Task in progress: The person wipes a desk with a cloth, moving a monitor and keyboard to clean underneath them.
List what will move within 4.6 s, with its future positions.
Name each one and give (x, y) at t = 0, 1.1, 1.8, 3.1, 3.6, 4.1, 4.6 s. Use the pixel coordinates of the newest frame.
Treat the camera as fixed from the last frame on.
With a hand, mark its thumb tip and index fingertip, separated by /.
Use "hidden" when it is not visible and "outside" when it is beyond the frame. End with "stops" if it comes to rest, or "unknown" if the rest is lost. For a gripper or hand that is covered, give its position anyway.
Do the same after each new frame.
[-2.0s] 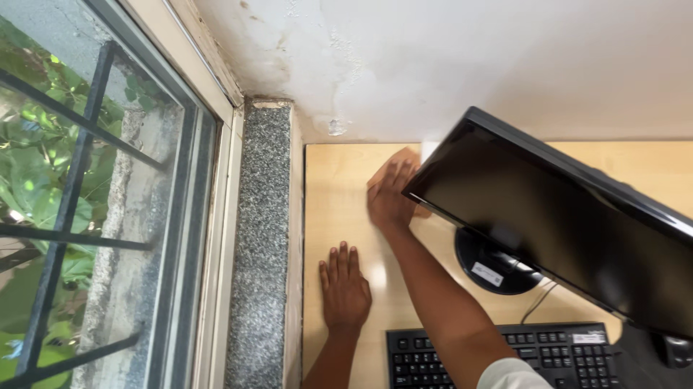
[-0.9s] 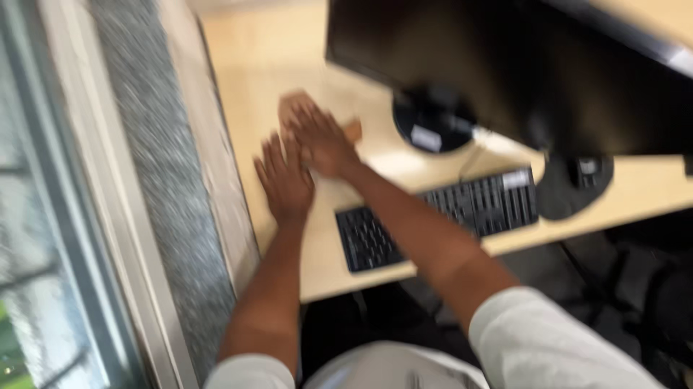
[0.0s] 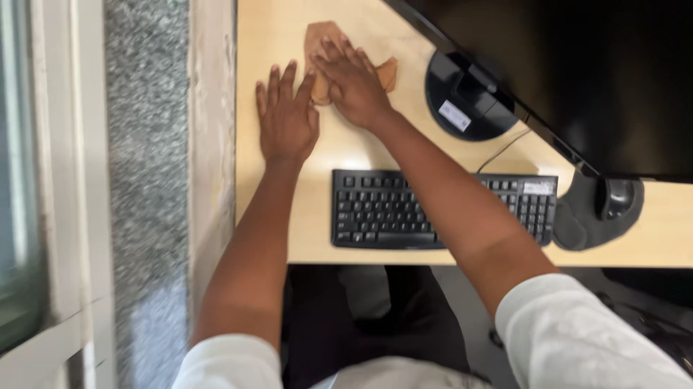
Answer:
orange cloth: (338, 63) (352, 53) (355, 65) (360, 65) (399, 69) (462, 73) (460, 67)
black computer monitor: (574, 70) (574, 70) (574, 70) outside outside outside outside
left hand: (308, 105)/(309, 71) (314, 101)/(311, 69) (309, 120)/(306, 88) outside outside (461, 13)/outside outside
right hand: (333, 83)/(312, 52) (344, 66)/(332, 41) (346, 76)/(335, 58) (333, 64)/(339, 25) (340, 69)/(349, 23) (415, 68)/(427, 26) (403, 55)/(435, 5)

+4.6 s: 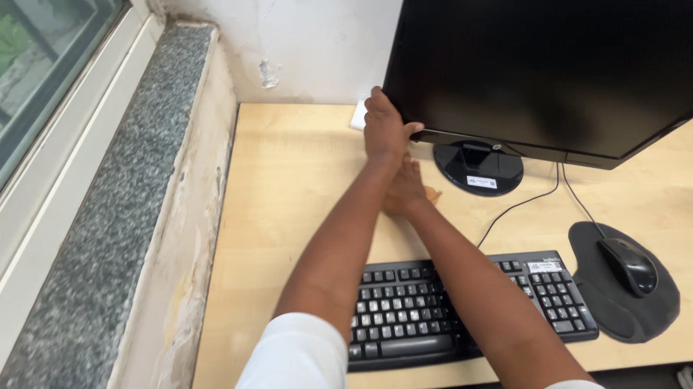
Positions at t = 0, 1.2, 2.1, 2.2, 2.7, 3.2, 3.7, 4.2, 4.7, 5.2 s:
orange cloth: (417, 191) (361, 169) (396, 174) (397, 175) (404, 187) (392, 194) (396, 193) (417, 178) (413, 157) (431, 149)
black computer monitor: (541, 67) (510, 78) (510, 78) (519, 79) (518, 87) (603, 109) (686, 134) (634, 165) stops
white foam block: (360, 115) (301, 97) (150, 135) stops
left hand: (419, 126)/(377, 89) (308, 120)/(287, 95) (380, 126)/(359, 96) (387, 109)/(374, 86) (400, 147)/(380, 134) (502, 222)/(500, 209) (625, 274)/(602, 244) (389, 182)/(383, 164) (370, 168)/(364, 146) (370, 167)/(364, 146)
right hand: (365, 187)/(384, 150) (341, 167)/(354, 138) (353, 163)/(375, 136) (353, 160)/(375, 139) (353, 181)/(367, 155) (375, 189)/(395, 165) (379, 188)/(398, 164) (400, 177)/(423, 150) (388, 163)/(393, 143) (406, 154)/(425, 134)

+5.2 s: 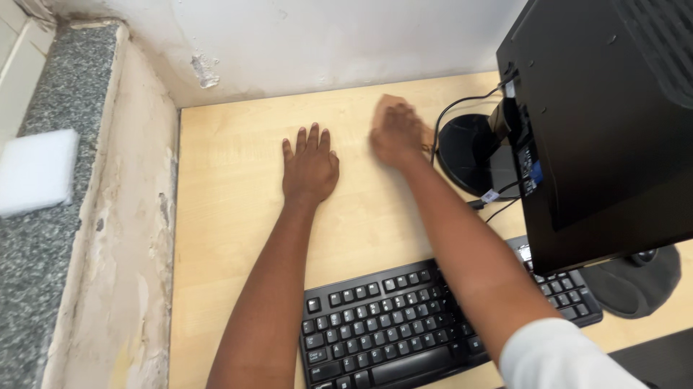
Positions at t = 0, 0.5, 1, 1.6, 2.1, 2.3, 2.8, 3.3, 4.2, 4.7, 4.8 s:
orange cloth: (398, 122) (394, 125) (394, 115) (437, 100) (431, 109) (374, 121) (398, 121) (409, 114) (388, 111) (270, 126) (250, 125)
left hand: (333, 155)/(324, 131) (333, 153)/(325, 129) (331, 151)/(324, 127) (334, 150)/(326, 125) (335, 149)/(327, 126) (328, 149)/(325, 132) (327, 154)/(318, 133) (320, 157)/(315, 138) (316, 154)/(309, 134) (249, 146)/(229, 135) (244, 147)/(218, 129)
right hand: (372, 132)/(390, 106) (366, 131)/(378, 103) (368, 125)/(379, 100) (413, 101)/(445, 86) (404, 99)/(433, 86) (350, 125)/(364, 99) (370, 132)/(380, 104) (385, 122)/(399, 97) (358, 123)/(364, 97) (246, 149)/(242, 120) (227, 152)/(220, 123)

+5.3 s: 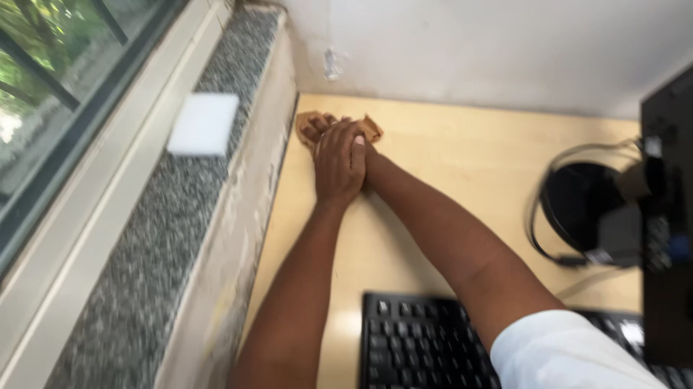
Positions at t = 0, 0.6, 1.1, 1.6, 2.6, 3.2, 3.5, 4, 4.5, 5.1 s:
orange cloth: (330, 130) (444, 172) (488, 163) (511, 187) (462, 204) (463, 164) (491, 172) (486, 170) (492, 167) (485, 182)
left hand: (357, 143)/(352, 121) (371, 189)/(361, 164) (372, 188)/(363, 161) (374, 193)/(366, 165) (360, 191)/(357, 167) (370, 197)/(360, 170) (370, 196)/(360, 170) (370, 199)/(360, 173) (369, 200)/(359, 174) (361, 201)/(354, 175)
right hand: (321, 159)/(313, 127) (416, 180)/(423, 150) (451, 170)/(466, 140) (475, 194)/(492, 163) (427, 218)/(428, 180) (430, 174)/(444, 143) (456, 181)/(472, 151) (461, 173)/(476, 148) (465, 169)/(481, 145) (454, 194)/(457, 165)

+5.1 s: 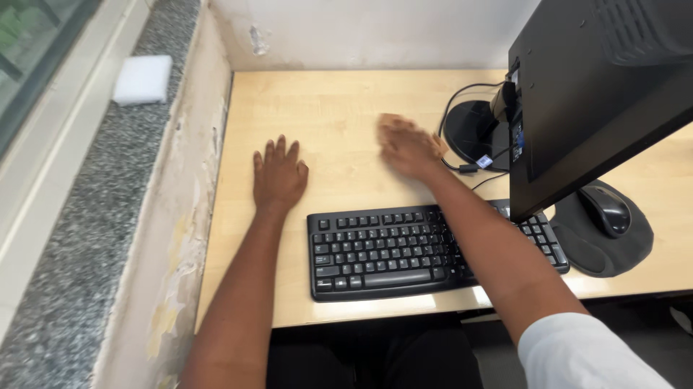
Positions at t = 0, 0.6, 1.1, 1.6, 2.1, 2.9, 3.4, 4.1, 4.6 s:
orange cloth: (405, 136) (389, 140) (361, 143) (310, 161) (259, 176) (266, 156) (319, 157) (374, 155) (365, 140)
left hand: (302, 163)/(294, 142) (295, 182)/(294, 166) (293, 193)/(279, 174) (268, 194)/(269, 197) (277, 204)/(276, 204) (279, 205)/(278, 203) (281, 195)/(279, 184) (290, 192)/(288, 176) (295, 200)/(290, 180)
right hand: (381, 148)/(382, 126) (353, 153)/(361, 126) (336, 161)/(335, 135) (300, 180)/(283, 153) (244, 195)/(226, 168) (247, 175)/(237, 151) (298, 177)/(292, 148) (350, 163)/(349, 138) (343, 151)/(344, 125)

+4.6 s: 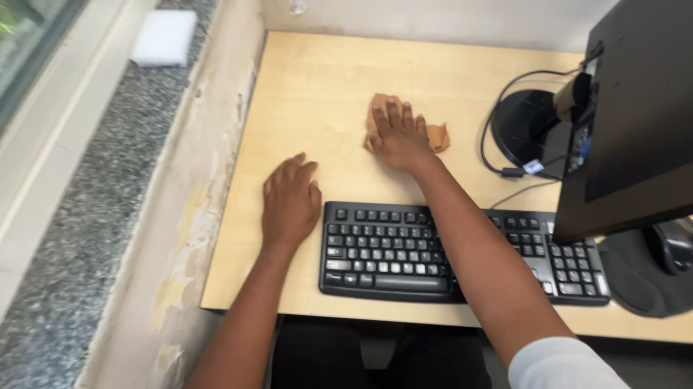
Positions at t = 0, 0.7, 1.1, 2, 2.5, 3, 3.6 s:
orange cloth: (398, 125) (427, 134) (440, 143) (404, 151) (414, 151) (420, 160) (420, 154)
black computer monitor: (633, 119) (633, 119) (633, 119) outside (591, 22) (575, 21) (544, 18)
left hand: (315, 185)/(313, 164) (372, 228)/(356, 193) (372, 226)/(360, 202) outside (534, 23)/(506, 7) (485, 1)/outside outside
right hand: (373, 136)/(378, 106) (399, 145)/(401, 116) (413, 149)/(423, 118) (374, 158)/(384, 128) (365, 163)/(384, 128) (372, 160)/(388, 131) (388, 159)/(398, 130)

